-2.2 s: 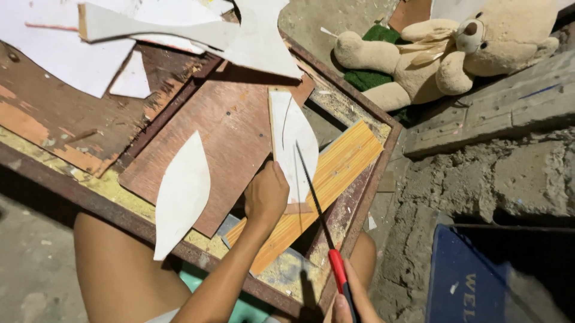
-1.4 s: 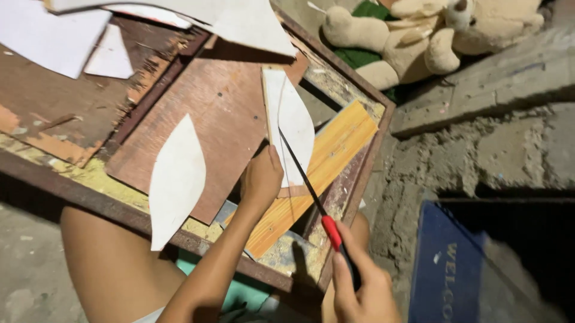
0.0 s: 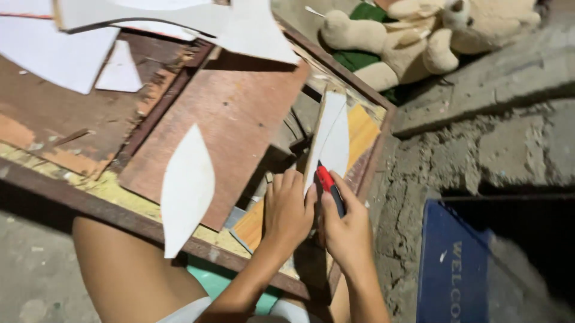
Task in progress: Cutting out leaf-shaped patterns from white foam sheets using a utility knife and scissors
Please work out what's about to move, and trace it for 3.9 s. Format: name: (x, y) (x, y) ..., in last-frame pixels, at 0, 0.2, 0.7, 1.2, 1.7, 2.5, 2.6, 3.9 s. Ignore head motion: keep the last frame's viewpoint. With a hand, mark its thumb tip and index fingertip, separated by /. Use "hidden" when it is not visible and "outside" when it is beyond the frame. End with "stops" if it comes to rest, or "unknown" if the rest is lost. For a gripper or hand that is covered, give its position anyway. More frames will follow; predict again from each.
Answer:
red and black handled keyhole saw: (323, 172) (424, 193) (395, 228) (348, 247) (320, 190) (342, 201) (477, 213) (344, 254)
partly cut white leaf board: (331, 139) (360, 198) (294, 141) (293, 144) (291, 137) (331, 161) (334, 200) (295, 145)
left hand: (312, 183)/(306, 190) (322, 216)/(323, 219) (291, 160)/(287, 164) (281, 162)/(283, 174) (278, 159)/(281, 169) (302, 182)/(299, 182) (299, 203)/(295, 220) (280, 163)/(280, 181)
right hand: (327, 193)/(331, 171) (442, 212)/(422, 208) (398, 260)/(405, 225) (359, 276)/(354, 239) (328, 210)/(320, 183) (345, 226)/(355, 190) (484, 217)/(462, 231) (359, 286)/(352, 249)

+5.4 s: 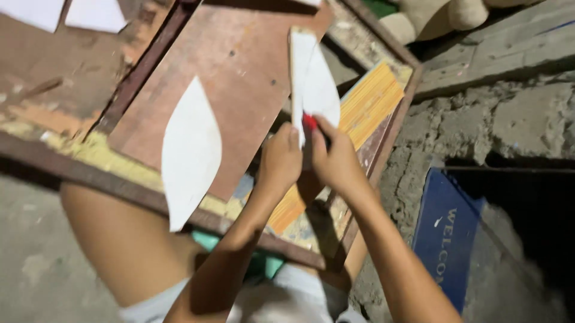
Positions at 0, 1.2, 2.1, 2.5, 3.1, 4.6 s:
red and black handled keyhole saw: (309, 121) (367, 234) (371, 233) (322, 171) (324, 158) (401, 196)
partly cut white leaf board: (313, 88) (306, 108) (302, 110) (305, 106) (325, 118) (305, 126)
left hand: (293, 125)/(294, 140) (289, 128)/(289, 142) (286, 132)/(287, 145) (285, 133)/(289, 144) (307, 152)/(300, 159) (317, 187)/(288, 170)
right hand: (312, 133)/(309, 113) (379, 269)/(375, 229) (383, 268)/(373, 222) (323, 195)/(322, 162) (320, 177)/(325, 150) (393, 226)/(389, 216)

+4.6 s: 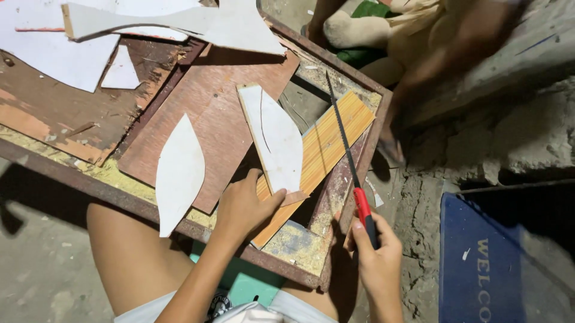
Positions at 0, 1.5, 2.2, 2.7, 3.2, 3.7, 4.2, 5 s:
red and black handled keyhole saw: (359, 195) (356, 190) (314, 240) (322, 241) (314, 237) (303, 215) (281, 169) (297, 208)
partly cut white leaf board: (273, 144) (282, 141) (277, 134) (282, 133) (279, 133) (278, 129) (277, 129) (303, 159)
yellow wood-grain plank: (312, 161) (326, 155) (310, 165) stops
left hand: (284, 193)/(261, 182) (316, 226)/(277, 181) (266, 153)/(268, 168) (262, 150)/(264, 164) (260, 150)/(262, 164) (258, 151)/(258, 162) (259, 154)/(260, 165) (277, 182)/(273, 193)
right hand: (354, 223)/(352, 216) (352, 217)/(351, 208) (318, 269)/(321, 234) (329, 266)/(324, 229) (320, 267)/(320, 235) (308, 240)/(306, 206) (280, 185)/(278, 163) (300, 237)/(299, 211)

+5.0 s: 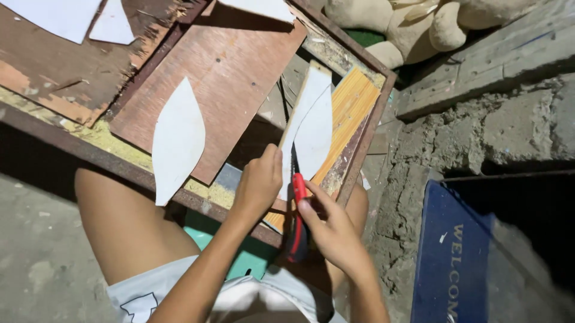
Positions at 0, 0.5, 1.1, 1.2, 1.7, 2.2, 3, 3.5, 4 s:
red and black handled keyhole saw: (298, 182) (291, 181) (311, 182) (327, 186) (396, 201) (313, 240) (309, 234) (296, 212) (280, 164)
partly cut white leaf board: (307, 133) (305, 137) (320, 137) (337, 136) (286, 112) (283, 113) (283, 116) (278, 110) (277, 105)
left hand: (280, 154)/(274, 166) (274, 158)/(268, 169) (289, 153)/(279, 161) (301, 158)/(293, 166) (263, 123)/(261, 138) (260, 128)/(261, 146) (260, 133)/(262, 149) (259, 135)/(259, 149) (260, 134)/(258, 140)
right hand: (304, 208)/(302, 184) (389, 190)/(405, 158) (316, 195)/(303, 203) (336, 205)/(319, 211) (400, 222)/(401, 214) (323, 265)/(319, 230) (315, 253)/(312, 219) (299, 229)/(296, 200) (277, 183)/(289, 158)

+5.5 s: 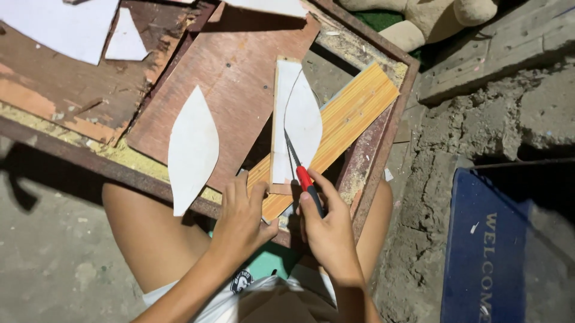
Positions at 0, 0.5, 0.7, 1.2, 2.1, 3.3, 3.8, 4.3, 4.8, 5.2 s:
red and black handled keyhole saw: (302, 173) (295, 165) (297, 160) (311, 171) (298, 146) (317, 173) (289, 135) (291, 137) (292, 138) (299, 145)
partly cut white leaf board: (296, 124) (296, 124) (295, 113) (307, 121) (288, 109) (285, 111) stops
left hand: (273, 221)/(264, 189) (272, 129)/(273, 102) (287, 101)/(292, 71) (296, 93)/(306, 76) (294, 84)/(317, 62) (310, 88)/(316, 74) stops
right hand: (305, 193)/(306, 169) (296, 185)/(301, 160) (299, 179)/(300, 154) (315, 197)/(313, 170) (307, 169)/(305, 146) (333, 202)/(326, 170) (300, 155)/(298, 133) (304, 156)/(299, 137) (304, 156)/(299, 139) (316, 165)/(309, 144)

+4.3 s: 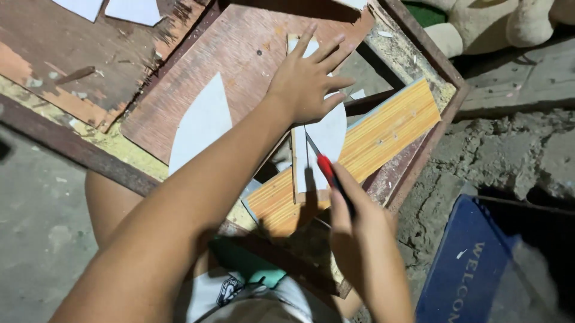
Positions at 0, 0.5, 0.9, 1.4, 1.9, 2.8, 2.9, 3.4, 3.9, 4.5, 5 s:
red and black handled keyhole saw: (323, 162) (324, 164) (336, 183) (322, 165) (355, 215) (315, 136) (319, 148) (334, 175) (316, 141) (313, 131) (345, 209)
partly cut white leaf board: (315, 123) (319, 125) (318, 125) (318, 125) (321, 118) (323, 122) (318, 118) (320, 120) stops
left hand: (350, 97)/(355, 81) (350, 98)/(355, 84) (349, 98)/(356, 80) (349, 96)/(357, 79) (352, 92)/(360, 76) (352, 105)/(369, 94) (350, 104)/(366, 96) (353, 103)/(369, 93) (351, 100)/(368, 92) (356, 89)/(374, 58) (350, 84)/(365, 59)
right hand: (337, 192)/(330, 162) (337, 193)/(331, 165) (355, 217)/(346, 180) (335, 194)/(330, 162) (372, 268)/(368, 222) (319, 163)/(320, 136) (325, 180)/(327, 150) (345, 204)/(345, 173) (324, 165)/(325, 141) (317, 154)/(320, 132) (353, 256)/(355, 216)

